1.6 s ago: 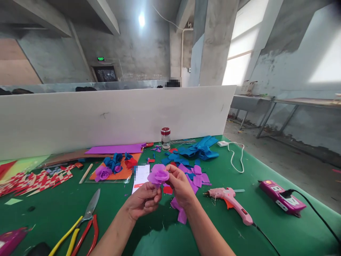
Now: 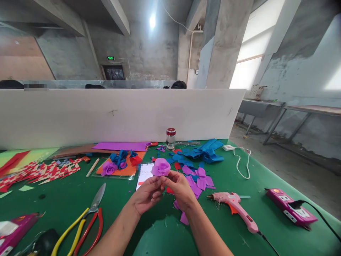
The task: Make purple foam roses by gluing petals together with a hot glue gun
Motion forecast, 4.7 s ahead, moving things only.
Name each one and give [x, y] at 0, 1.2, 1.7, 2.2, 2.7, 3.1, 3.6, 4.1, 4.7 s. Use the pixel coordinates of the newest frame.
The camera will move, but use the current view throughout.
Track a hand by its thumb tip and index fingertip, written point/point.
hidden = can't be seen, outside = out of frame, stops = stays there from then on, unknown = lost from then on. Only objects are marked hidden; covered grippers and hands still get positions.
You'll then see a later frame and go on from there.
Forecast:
purple foam rose: [161, 168] [161, 168] [160, 169] [160, 169] [159, 169] [157, 166] [157, 163] stops
left hand: [163, 180]/[163, 184] [160, 172]/[161, 174] [160, 173]/[161, 172] [160, 173]/[162, 169] [163, 178]/[162, 165] [162, 174]/[162, 170] [162, 172]/[161, 170] [162, 173]/[162, 168] [161, 171]/[160, 166]
right hand: [161, 178]/[158, 176] [162, 174]/[159, 177] [162, 175]/[158, 181] [161, 175]/[158, 181] [162, 176]/[159, 178] [162, 173]/[162, 181] [165, 171]/[164, 170] [163, 173]/[161, 166] [163, 176]/[160, 166]

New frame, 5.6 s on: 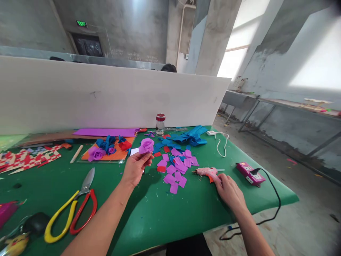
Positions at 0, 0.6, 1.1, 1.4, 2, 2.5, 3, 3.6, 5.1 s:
pink hot glue gun: [211, 174] [197, 164] [181, 157] [178, 157] [176, 157] [176, 157] [178, 158] [172, 165] [171, 162]
right hand: [215, 178]/[216, 181] [197, 169]/[195, 170] [179, 165]/[178, 158] [176, 167]/[176, 160] [175, 166]/[174, 162] [176, 167]/[175, 162] [176, 167]/[175, 163] [171, 174]/[170, 169] [169, 170]/[169, 166]

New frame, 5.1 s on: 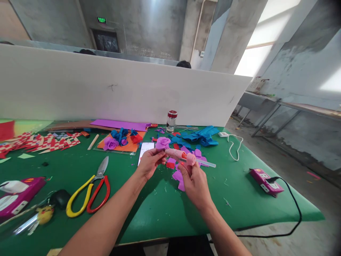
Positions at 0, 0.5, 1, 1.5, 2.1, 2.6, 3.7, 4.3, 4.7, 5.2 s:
purple foam rose: [163, 144] [163, 144] [165, 146] [172, 151] [172, 150] [169, 146] [169, 147] [165, 144] [157, 142] [166, 143]
pink hot glue gun: [184, 157] [186, 158] [194, 158] [218, 163] [214, 167] stops
left hand: [167, 153]/[167, 152] [168, 153]/[167, 153] [170, 155]/[169, 154] [176, 161]/[176, 161] [176, 159]/[176, 160] [174, 155]/[173, 155] [175, 156]/[173, 152] [170, 153]/[169, 151] [163, 150]/[164, 150] [170, 151]/[170, 152]
right hand: [181, 165]/[180, 161] [186, 162]/[183, 162] [198, 164]/[194, 162] [216, 171]/[218, 172] [213, 165]/[216, 168] [178, 157]/[175, 149] [174, 162]/[173, 150] [179, 153]/[178, 148] [168, 146]/[162, 148] [169, 149]/[166, 153]

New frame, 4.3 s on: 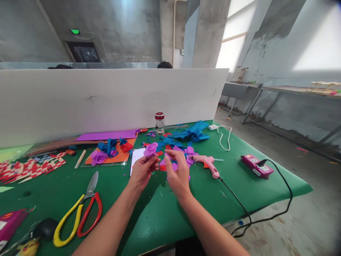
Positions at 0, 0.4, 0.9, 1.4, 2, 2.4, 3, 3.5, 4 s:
purple foam rose: [151, 149] [143, 149] [152, 149] [153, 147] [151, 148] [152, 148] [152, 148] [155, 147] [156, 146]
left hand: [157, 158]/[157, 156] [150, 156]/[152, 156] [156, 156]/[158, 157] [149, 154]/[149, 153] [154, 152]/[153, 151] [154, 152]/[153, 149] [155, 152]/[153, 150] [157, 154]/[153, 152] [160, 151]/[158, 150]
right hand: [166, 157]/[164, 151] [155, 151]/[150, 154] [155, 155]/[154, 158] [157, 153]/[157, 155] [157, 152]/[157, 156] [157, 151]/[158, 155] [157, 151]/[157, 156] [159, 149]/[159, 154] [159, 148]/[159, 153]

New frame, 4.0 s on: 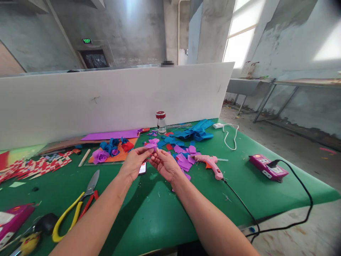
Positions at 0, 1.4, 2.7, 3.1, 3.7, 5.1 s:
purple foam rose: [152, 144] [160, 139] [158, 142] stops
smartphone with lit screen: [142, 167] [140, 160] [96, 169] [72, 176] [121, 175] [103, 182]
left hand: [156, 150]/[155, 149] [145, 159]/[138, 151] [104, 171]/[97, 153] [80, 179]/[71, 161] [126, 174]/[118, 161] [109, 183]/[99, 171]
right hand: [156, 147]/[156, 152] [161, 147]/[163, 147] [160, 150]/[161, 149] stops

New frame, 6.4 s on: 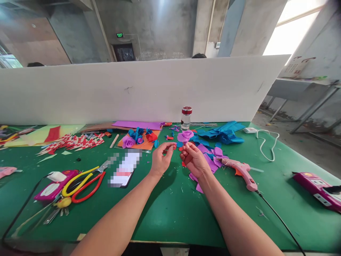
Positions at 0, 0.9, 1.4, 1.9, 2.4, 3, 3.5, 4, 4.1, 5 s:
purple foam rose: [185, 136] [184, 137] [183, 136] [173, 139] [165, 141] [166, 140] [172, 141] [173, 139] [173, 138] [170, 142]
left hand: [173, 147]/[176, 146] [116, 168]/[119, 165] [173, 150]/[177, 150] [176, 147]/[178, 143] [165, 146]/[166, 145] [172, 144]/[169, 141] [173, 145]/[169, 141] [175, 146]/[173, 143] [176, 146]/[174, 143] unknown
right hand: [186, 145]/[187, 145] [186, 146]/[186, 146] [184, 144]/[185, 145] [177, 148]/[176, 149] [176, 146]/[176, 149] [180, 145]/[178, 148] [181, 147]/[179, 150] [185, 145]/[182, 149] [184, 145]/[182, 148] [185, 143]/[182, 140]

